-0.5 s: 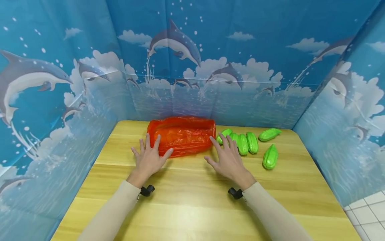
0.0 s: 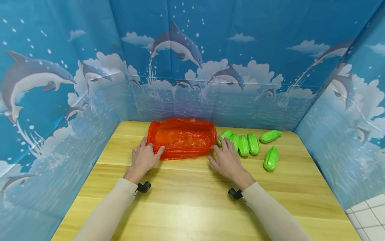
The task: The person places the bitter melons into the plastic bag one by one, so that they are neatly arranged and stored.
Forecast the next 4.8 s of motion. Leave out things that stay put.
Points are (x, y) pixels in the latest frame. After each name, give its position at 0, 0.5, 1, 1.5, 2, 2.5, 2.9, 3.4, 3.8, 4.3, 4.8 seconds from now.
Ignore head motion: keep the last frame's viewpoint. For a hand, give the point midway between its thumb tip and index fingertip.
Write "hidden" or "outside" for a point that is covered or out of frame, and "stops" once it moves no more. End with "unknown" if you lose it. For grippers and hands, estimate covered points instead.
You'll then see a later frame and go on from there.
red plastic bag: (182, 139) (183, 145) (185, 148) (183, 152) (187, 160) (193, 164) (195, 166) (195, 170) stops
left hand: (164, 147) (161, 151) (159, 146) (157, 147) (164, 156) (169, 162) (170, 164) stops
right hand: (216, 153) (219, 160) (219, 162) (219, 162) (225, 172) (230, 174) (252, 156) (278, 150) (277, 151) (277, 150) (281, 149)

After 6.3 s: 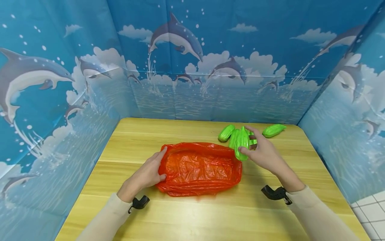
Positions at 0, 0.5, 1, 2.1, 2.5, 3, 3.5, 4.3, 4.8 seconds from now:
green bitter melon: (242, 144) (220, 149) (200, 156) (177, 166) stops
right hand: (248, 136) (225, 140) (203, 148) (181, 158) (183, 159) (187, 155) (192, 151) (215, 132) (231, 126)

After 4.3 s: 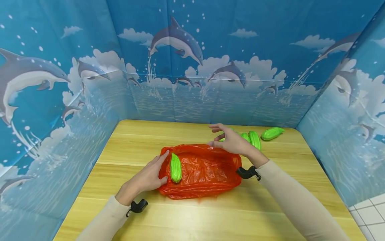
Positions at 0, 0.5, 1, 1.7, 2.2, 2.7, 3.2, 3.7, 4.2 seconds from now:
green bitter melon: (235, 143) (235, 143) (235, 143) (235, 143) (235, 145) (236, 144) (237, 142) (238, 137) (238, 134)
right hand: (214, 135) (230, 129) (238, 133) (238, 136) (237, 137) (238, 136) (240, 132) (241, 127) (242, 124)

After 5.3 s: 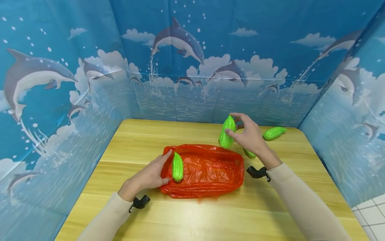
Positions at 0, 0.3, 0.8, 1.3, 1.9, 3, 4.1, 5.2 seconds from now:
green bitter melon: (227, 133) (223, 134) (212, 141) (203, 148) (193, 159) (188, 168) stops
right hand: (234, 122) (229, 123) (217, 130) (208, 137) (197, 148) (193, 158) (197, 157) (211, 137)

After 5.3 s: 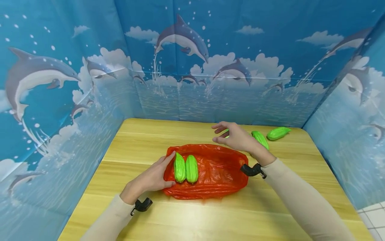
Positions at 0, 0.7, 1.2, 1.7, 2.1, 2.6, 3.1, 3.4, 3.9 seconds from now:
right hand: (218, 133) (231, 128) (235, 127) (235, 129) (232, 131) stops

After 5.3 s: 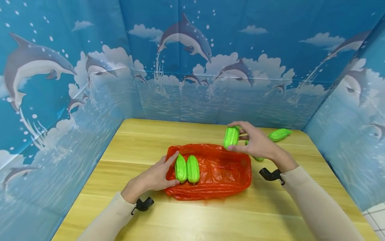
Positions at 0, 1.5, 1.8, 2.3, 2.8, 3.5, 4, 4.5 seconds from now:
green bitter melon: (231, 138) (219, 155) (217, 155) (213, 157) (212, 159) (210, 165) (206, 168) (207, 170)
right hand: (234, 136) (220, 153) (218, 151) (214, 151) (214, 151) (213, 158) (215, 160) (217, 162)

